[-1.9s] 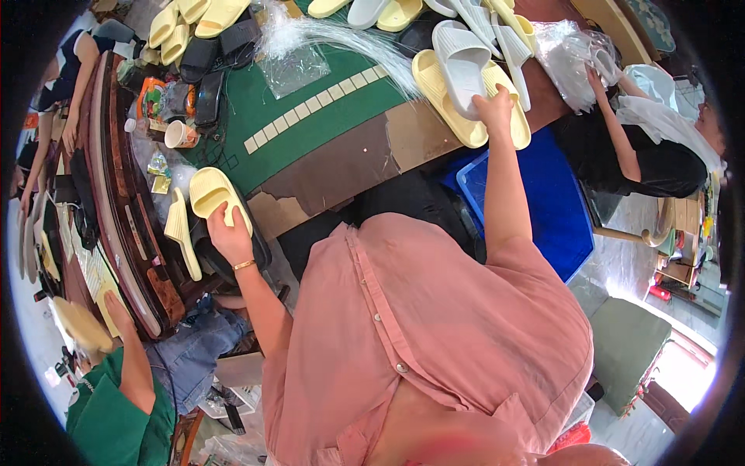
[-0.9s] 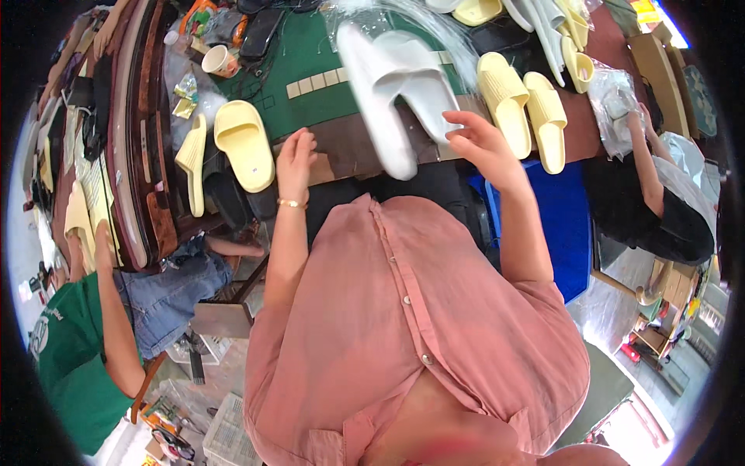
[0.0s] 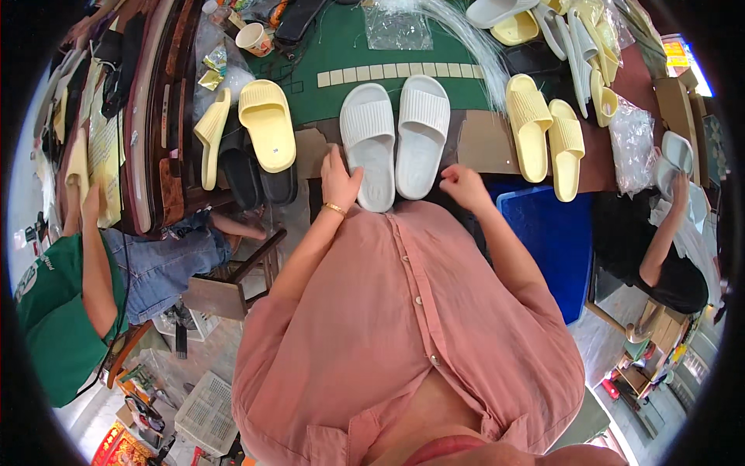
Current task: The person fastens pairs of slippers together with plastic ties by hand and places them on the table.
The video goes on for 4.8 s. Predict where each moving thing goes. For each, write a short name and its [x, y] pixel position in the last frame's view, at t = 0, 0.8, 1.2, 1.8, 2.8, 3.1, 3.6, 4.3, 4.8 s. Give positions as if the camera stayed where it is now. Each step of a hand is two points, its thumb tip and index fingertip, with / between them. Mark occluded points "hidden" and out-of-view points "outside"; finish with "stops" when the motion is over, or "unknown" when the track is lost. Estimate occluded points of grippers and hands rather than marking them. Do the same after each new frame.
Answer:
light gray slipper: [369, 146] [374, 158] stops
light gray slipper: [421, 135] [426, 162] [424, 165] [423, 164] stops
left hand: [358, 167]/[341, 145] [370, 126]/[364, 118] [380, 104]/[375, 102] [377, 104]/[375, 103] [381, 115]/[379, 113] [382, 114]/[380, 114] stops
right hand: [444, 181]/[447, 172] [408, 108]/[407, 108] [406, 110]/[406, 108] [399, 112]/[401, 111] [397, 117]/[399, 116] stops

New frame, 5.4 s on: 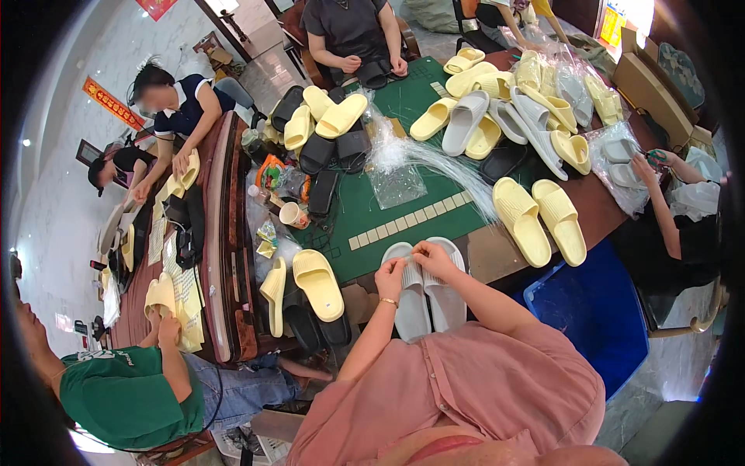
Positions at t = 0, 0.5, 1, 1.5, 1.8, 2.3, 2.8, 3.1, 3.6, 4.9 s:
right hand: [415, 255]/[414, 255] [417, 254]/[416, 250] [418, 255]/[414, 248] [423, 248]/[421, 238] [421, 251]/[419, 239] [426, 246]/[426, 233] [418, 254]/[419, 253] [422, 249]/[420, 244] [416, 258]/[412, 247] [423, 246]/[423, 235]

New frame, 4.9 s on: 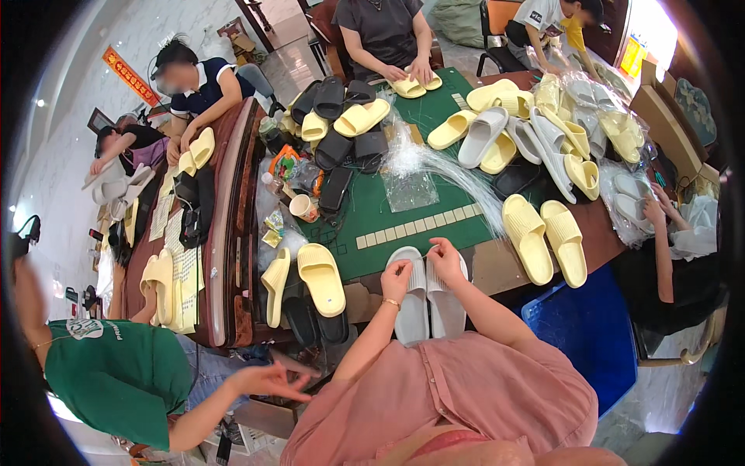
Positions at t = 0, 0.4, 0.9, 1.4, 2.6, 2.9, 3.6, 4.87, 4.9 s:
light gray slipper: [410, 298] [410, 299] [411, 298] [412, 298] [395, 291] [389, 295] [261, 286] [280, 295] [280, 295]
light gray slipper: [447, 296] [446, 295] [448, 295] [448, 295] [439, 290] [439, 291] [328, 273] stops
light gray slipper: hidden hidden hidden hidden hidden hidden [537, 209] [486, 202] [476, 208]
left hand: [411, 265]/[409, 262] [412, 265]/[410, 262] [411, 265]/[410, 263] [413, 265]/[411, 262] [426, 292]/[419, 288] [440, 296]/[429, 291] [317, 270]/[306, 263] [387, 264]/[374, 252] [388, 264]/[374, 251]
right hand: [430, 253]/[430, 242] [422, 263]/[418, 252] [428, 255]/[428, 245] [428, 255]/[428, 245] [464, 251]/[466, 243] [469, 246]/[469, 241] [480, 240]/[478, 234] [526, 209]/[562, 189] [516, 211]/[552, 188]

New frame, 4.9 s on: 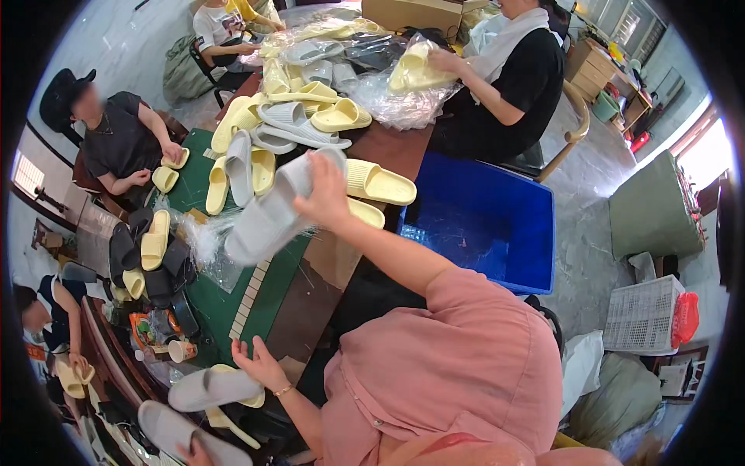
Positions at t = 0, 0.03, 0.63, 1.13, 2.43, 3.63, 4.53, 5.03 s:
light gray slipper: [265, 227] [262, 240] [284, 330] [281, 343] [294, 338] stops
light gray slipper: [305, 181] [300, 193] [303, 287] [312, 288] [308, 305] stops
clear plastic tie: hidden hidden hidden hidden [269, 242] [287, 243] [329, 336] [351, 349]
left hand: [253, 339]/[239, 339] [252, 339]/[237, 339] [291, 330]/[263, 335] [281, 349]/[253, 321] [303, 363]/[286, 358] [318, 345]/[312, 339] [314, 339]/[324, 338] [340, 360]/[347, 363]
right hand: [300, 198]/[313, 154] [294, 209]/[304, 163] [305, 311]/[292, 277] [320, 276]/[290, 270] [271, 256]/[270, 256] [284, 242]/[287, 243] [331, 329]/[334, 333] [355, 338]/[362, 341]

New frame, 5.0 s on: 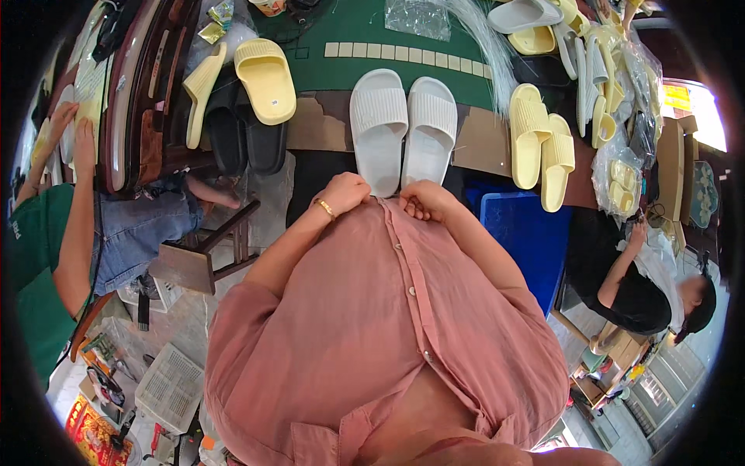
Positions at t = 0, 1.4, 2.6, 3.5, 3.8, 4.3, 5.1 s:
light gray slipper: [430, 134] [430, 134] [428, 144] stops
clear plastic tie: [387, 196] [466, 86] [400, 83] [406, 87] stops
left hand: [367, 188]/[364, 196] [361, 78]/[346, 82] [389, 84]/[392, 80] [397, 85]/[397, 82] stops
right hand: [402, 195]/[403, 206] [467, 89]/[470, 94] [410, 88]/[408, 85] [414, 92]/[413, 90] [417, 88]/[416, 85] [410, 95]/[409, 92] [414, 89]/[414, 86]

